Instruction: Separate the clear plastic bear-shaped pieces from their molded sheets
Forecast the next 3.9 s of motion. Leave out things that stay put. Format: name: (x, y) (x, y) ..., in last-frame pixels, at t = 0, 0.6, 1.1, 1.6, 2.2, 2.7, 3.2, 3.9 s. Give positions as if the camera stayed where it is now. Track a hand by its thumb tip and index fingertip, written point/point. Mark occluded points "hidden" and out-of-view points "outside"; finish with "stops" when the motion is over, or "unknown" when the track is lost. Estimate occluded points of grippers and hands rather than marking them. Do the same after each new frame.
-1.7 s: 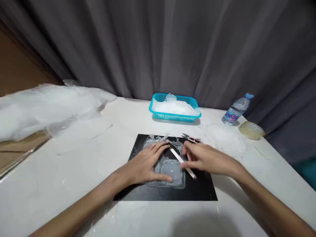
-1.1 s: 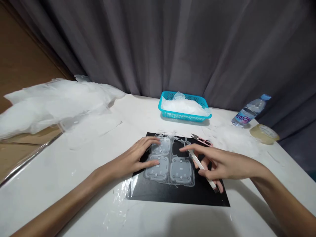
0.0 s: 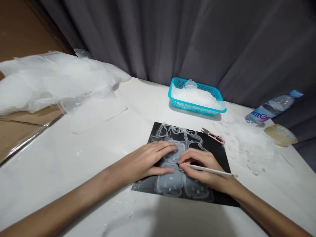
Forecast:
white craft knife: (207, 170) (201, 177) (206, 187) (198, 186) (202, 185) (202, 179) (200, 188) (200, 179)
left hand: (173, 174)/(179, 151) (174, 174)/(180, 152) (175, 175)/(181, 153) (177, 172)/(173, 146) (176, 161)/(168, 172) (176, 159)/(167, 167) (174, 161)/(167, 168) (175, 159)/(168, 165)
right hand: (182, 167)/(180, 168) (180, 172)/(177, 170) (185, 170)/(182, 176) (178, 169)/(173, 155) (182, 165)/(175, 157) stops

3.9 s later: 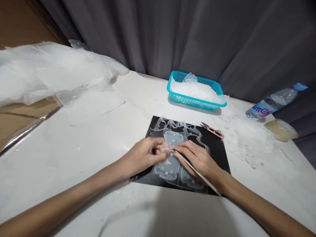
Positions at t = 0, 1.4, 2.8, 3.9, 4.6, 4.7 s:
white craft knife: (197, 171) (202, 175) (205, 169) (214, 158) (199, 140) (195, 136)
clear molded plastic sheet: (179, 155) (180, 157) (175, 146) (171, 141) (175, 154) (178, 154)
clear plastic bear-shaped piece: (192, 178) (195, 180) (188, 157) (183, 146) (189, 144) (187, 140)
left hand: (172, 152)/(165, 158) (181, 160)/(177, 162) (170, 138)/(166, 136) (168, 141)/(159, 147) (171, 163)/(164, 151) (179, 173)/(170, 162)
right hand: (178, 156)/(173, 150) (184, 154)/(183, 156) (189, 147)/(187, 144) (195, 141)/(193, 143) (200, 140)/(198, 141) (197, 136)/(192, 136)

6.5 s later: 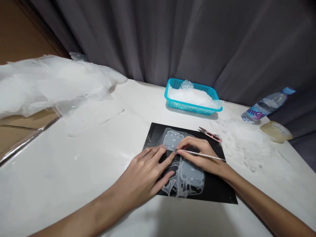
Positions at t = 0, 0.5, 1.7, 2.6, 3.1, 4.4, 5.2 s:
white craft knife: (200, 155) (195, 157) (196, 161) (200, 169) (195, 167) (203, 167) (209, 153)
left hand: (171, 170)/(176, 153) (173, 169)/(174, 152) (174, 169)/(174, 152) (173, 170)/(175, 151) (174, 170)/(174, 153) (170, 155)/(165, 160) (169, 146)/(154, 127)
right hand: (179, 152)/(178, 152) (178, 153)/(176, 154) (178, 154)/(176, 155) (182, 157)/(179, 161) (179, 155)/(172, 150) (184, 149)/(179, 145) (183, 145)/(176, 145)

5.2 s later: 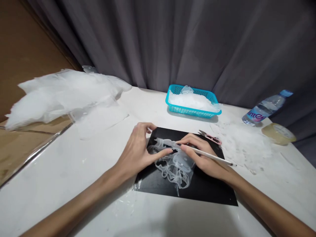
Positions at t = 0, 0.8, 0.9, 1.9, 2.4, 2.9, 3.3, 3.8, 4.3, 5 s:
white craft knife: (206, 154) (195, 172) (197, 173) (201, 175) (197, 180) (190, 186) (194, 191) (197, 195) (214, 172) (224, 165)
clear plastic bear-shaped piece: (169, 143) (170, 147) (171, 148) (172, 148) (173, 149) (172, 157) (177, 161) (177, 151) (185, 145) (188, 155)
left hand: (170, 148)/(156, 130) (173, 149)/(173, 149) (174, 150)/(174, 150) (167, 151)/(170, 151) (164, 149)/(153, 151) (168, 146)/(163, 159) (168, 152)/(169, 159) (171, 159)/(167, 168) (168, 147)/(163, 140) (178, 147)/(174, 156)
right hand: (182, 147)/(176, 147) (177, 152)/(178, 151) (179, 151)/(177, 151) (185, 153)/(181, 153) (182, 157)/(177, 156) (170, 167)/(174, 156) (175, 162)/(175, 156) (181, 156)/(181, 161) (189, 147)/(188, 149) (196, 146)/(198, 149)

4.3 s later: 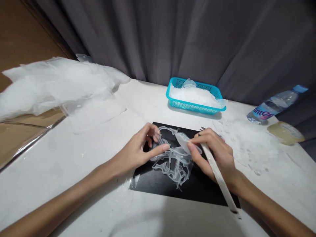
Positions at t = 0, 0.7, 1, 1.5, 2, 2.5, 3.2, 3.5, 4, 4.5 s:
white craft knife: (218, 175) (229, 167) (220, 163) (200, 189) (215, 195) (228, 186) (233, 172) (232, 174) (216, 187) (218, 190)
clear molded plastic sheet: (173, 160) (174, 167) (180, 170) (179, 177) (177, 174) (174, 165) (168, 173) stops
clear plastic bear-shaped piece: (186, 143) (189, 153) (186, 168) (182, 180) (182, 174) (182, 162) (182, 161) (180, 161) (176, 152) (177, 156)
left hand: (167, 145)/(162, 137) (178, 145)/(173, 154) (179, 151)/(173, 158) (177, 166)/(171, 163) (181, 158)/(177, 170) (165, 156)/(160, 158) (179, 161)/(178, 159) (175, 161)/(175, 161) (166, 158)/(172, 155) (164, 161)/(177, 157)
right hand: (191, 146)/(190, 148) (198, 144)/(200, 148) (198, 141)/(200, 146) (179, 171)/(180, 169) (186, 162)/(182, 164) (197, 150)/(197, 154) (190, 142)/(191, 150) (193, 144)/(194, 154) (187, 156)/(185, 156) (191, 155)/(185, 154)

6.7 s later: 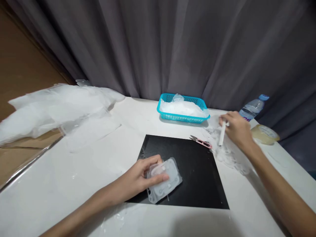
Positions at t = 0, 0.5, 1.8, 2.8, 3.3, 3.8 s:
white craft knife: (222, 133) (230, 138) (210, 159) (192, 163) (192, 165) (194, 169)
clear molded plastic sheet: (163, 180) (162, 169) (170, 176) stops
left hand: (169, 176)/(156, 179) (156, 164)/(165, 154) (175, 171)/(171, 149) (173, 168)/(170, 154) stops
right hand: (222, 120)/(220, 122) (215, 128)/(218, 131) (181, 153)/(180, 157) (175, 164)/(174, 164) (175, 164)/(172, 165) (176, 164)/(175, 163)

